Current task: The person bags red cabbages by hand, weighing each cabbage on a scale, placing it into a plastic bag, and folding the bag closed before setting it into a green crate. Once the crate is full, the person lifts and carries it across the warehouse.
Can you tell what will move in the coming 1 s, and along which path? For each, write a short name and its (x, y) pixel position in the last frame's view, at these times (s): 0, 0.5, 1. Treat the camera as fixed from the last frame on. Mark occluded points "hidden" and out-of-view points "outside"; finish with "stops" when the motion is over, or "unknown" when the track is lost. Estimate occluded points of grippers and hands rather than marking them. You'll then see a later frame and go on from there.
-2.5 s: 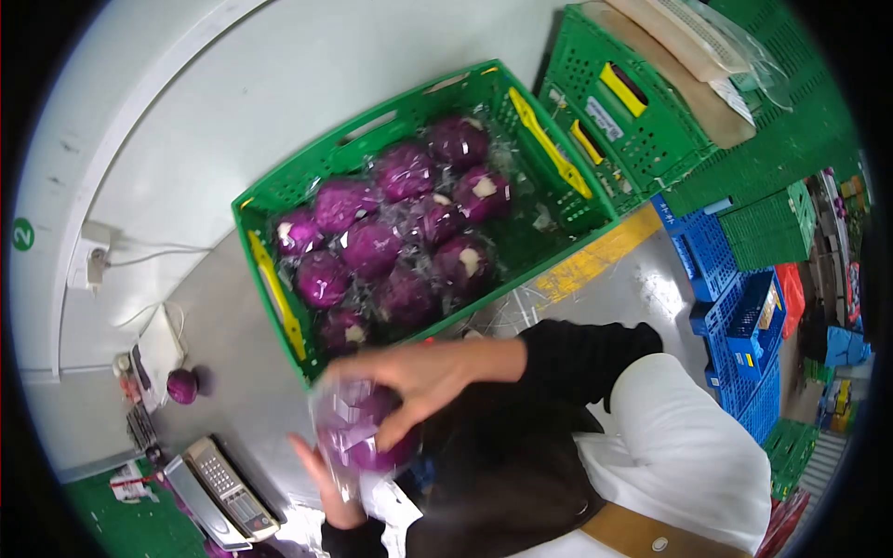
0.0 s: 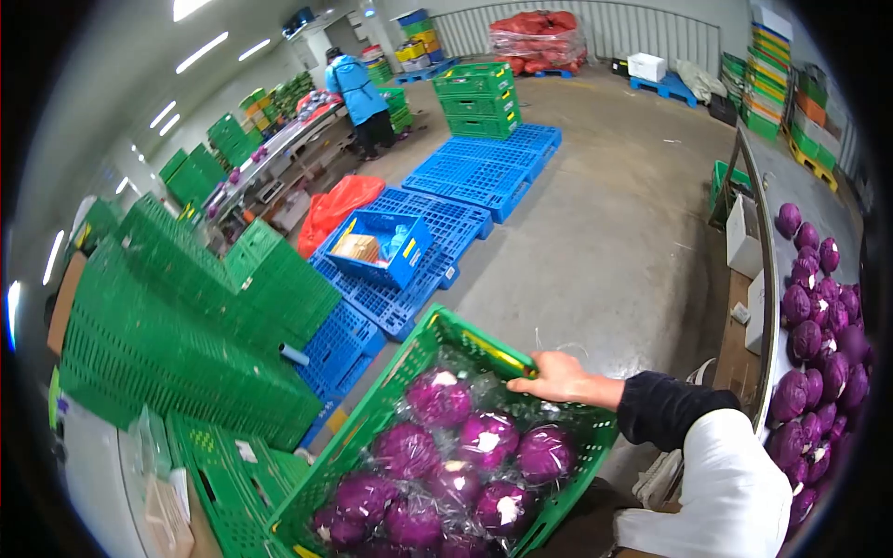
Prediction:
green plastic crate with yellow handles: hidden (446, 232) (445, 132)
red cabbage in clear plastic bag: hidden (531, 267) (497, 153)

